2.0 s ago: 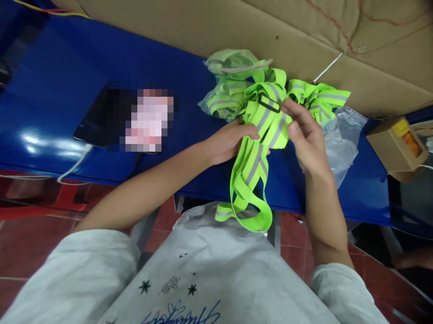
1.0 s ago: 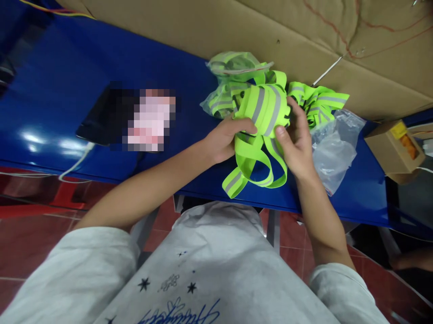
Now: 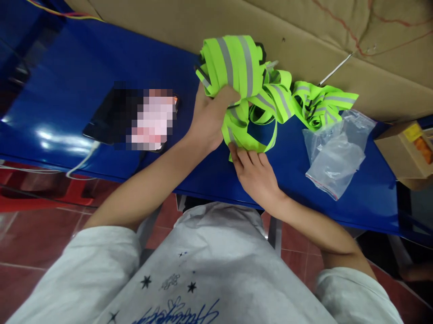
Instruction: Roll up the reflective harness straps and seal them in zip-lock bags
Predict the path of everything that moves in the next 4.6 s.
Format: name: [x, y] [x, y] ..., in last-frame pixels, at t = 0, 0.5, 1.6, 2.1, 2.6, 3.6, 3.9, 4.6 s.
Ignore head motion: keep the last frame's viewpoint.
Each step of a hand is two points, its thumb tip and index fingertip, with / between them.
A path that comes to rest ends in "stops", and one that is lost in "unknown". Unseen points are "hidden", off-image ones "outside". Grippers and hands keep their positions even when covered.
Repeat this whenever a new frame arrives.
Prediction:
neon green reflective harness: [235, 79] [266, 119] [277, 128] [270, 142] [274, 137] [271, 142] [271, 141] [272, 169]
clear zip-lock bag: [335, 166] [335, 166] [335, 166] [335, 166] [335, 166] [335, 166] [338, 166] [311, 144]
left hand: [240, 94]/[232, 80] [262, 132]/[260, 120] [280, 165]/[281, 160] [275, 165]/[282, 150] [273, 163]/[277, 140] [280, 155]/[279, 132] [278, 146]/[272, 126] [278, 183]/[280, 153]
right hand: [241, 163]/[229, 145] [283, 148]/[314, 93] unknown

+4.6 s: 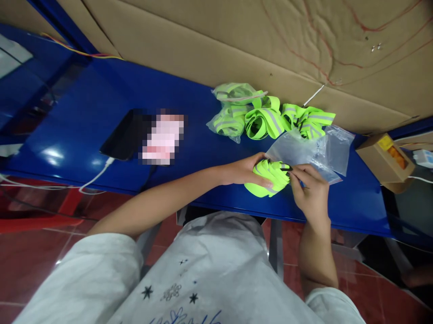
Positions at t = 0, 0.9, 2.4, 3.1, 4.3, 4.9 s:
neon green reflective harness: [269, 177] [264, 184] [267, 166] [275, 158] [270, 142] [259, 123]
clear zip-lock bag: [298, 155] [295, 149] [311, 134] [301, 107] [263, 105] [254, 122]
left hand: [274, 189]/[274, 163] [273, 198]/[278, 168] [268, 156]/[264, 151] [274, 153]/[267, 150] [278, 155]/[279, 145] [276, 157]/[277, 154]
right hand: [290, 174]/[282, 171] [284, 174]/[277, 167] [292, 175]/[296, 163] [271, 166]/[275, 153] [272, 159]/[276, 153] [311, 148]/[276, 149]

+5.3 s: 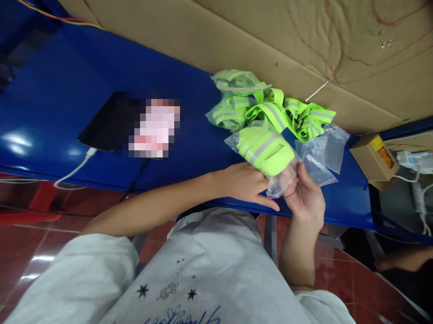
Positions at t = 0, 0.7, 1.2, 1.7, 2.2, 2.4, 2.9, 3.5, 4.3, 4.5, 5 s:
neon green reflective harness: [265, 150] [269, 193] [258, 175] [254, 170] [249, 177] [245, 177] [240, 176] [247, 169] [249, 172] [250, 172] [252, 179]
clear zip-lock bag: [265, 155] [275, 182] [262, 167] [258, 161] [253, 166] [250, 168] [248, 167] [253, 161] [254, 163] [254, 163] [255, 170]
right hand: [300, 162]/[291, 160] [324, 182]/[331, 159] [286, 155]/[284, 144] [287, 152]/[286, 145] [280, 155]/[274, 150] [278, 160]/[270, 153] [287, 165]/[289, 165] [281, 161]/[282, 151] [278, 155]/[283, 159] [276, 156]/[282, 159] [272, 157]/[277, 161]

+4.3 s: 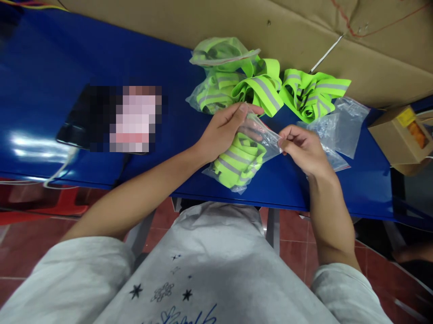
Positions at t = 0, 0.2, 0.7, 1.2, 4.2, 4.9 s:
neon green reflective harness: [239, 162] [240, 163] [243, 170] [242, 172] [177, 55] [173, 55]
clear zip-lock bag: [244, 151] [244, 152] [246, 160] [245, 163] [173, 42] [171, 46]
neon green reflective harness: [259, 88] [259, 88] [259, 88] [259, 88] [259, 88] [274, 81]
left hand: [253, 100]/[263, 113] [254, 103]/[265, 117] [263, 115]/[269, 126] [268, 130]/[263, 140] [183, 39]/[168, 36] [260, 151]/[268, 156]
right hand: [272, 140]/[279, 144] [270, 142]/[278, 145] [266, 143]/[272, 148] [262, 142]/[270, 145] [264, 137]/[265, 123] [274, 88]/[291, 69]

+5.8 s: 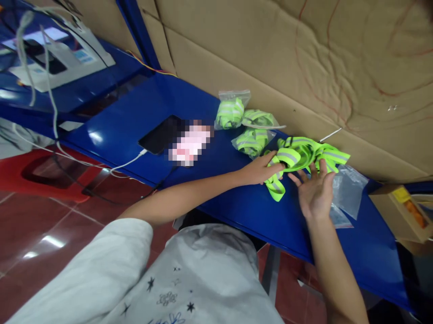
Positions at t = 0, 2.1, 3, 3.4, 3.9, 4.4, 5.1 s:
neon green reflective harness: [288, 160] [277, 159] [286, 165] [283, 167] [283, 166] [286, 166] [281, 167]
left hand: [288, 167]/[287, 160] [260, 179]/[265, 166] [267, 173]/[275, 171] [267, 175]/[274, 173] [268, 178]/[275, 174] [278, 186]/[279, 176] [291, 176]/[280, 175]
right hand: [332, 170]/[319, 156] [282, 177]/[290, 160] [274, 179]/[291, 158] [273, 178]/[289, 159] [275, 179]/[289, 159] [290, 174]/[297, 163] [281, 183]/[303, 163]

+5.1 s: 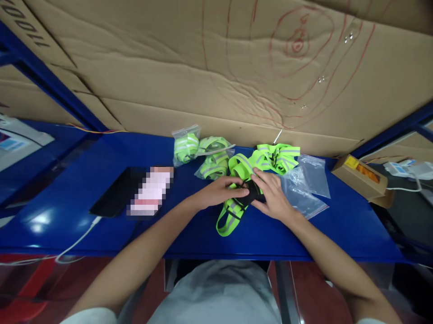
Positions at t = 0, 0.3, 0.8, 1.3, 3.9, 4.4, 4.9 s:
neon green reflective harness: [240, 184] [240, 184] [244, 180] [244, 180] [244, 170] [246, 189] [247, 190]
left hand: [250, 189]/[245, 190] [249, 202]/[247, 192] [246, 199]/[251, 186] [247, 199]/[250, 193] [36, 99]/[78, 116] [120, 130]/[116, 142] [140, 142]/[138, 128]
right hand: [250, 197]/[254, 175] [255, 198]/[242, 182] [255, 198]/[250, 174] [252, 199]/[250, 183] unknown

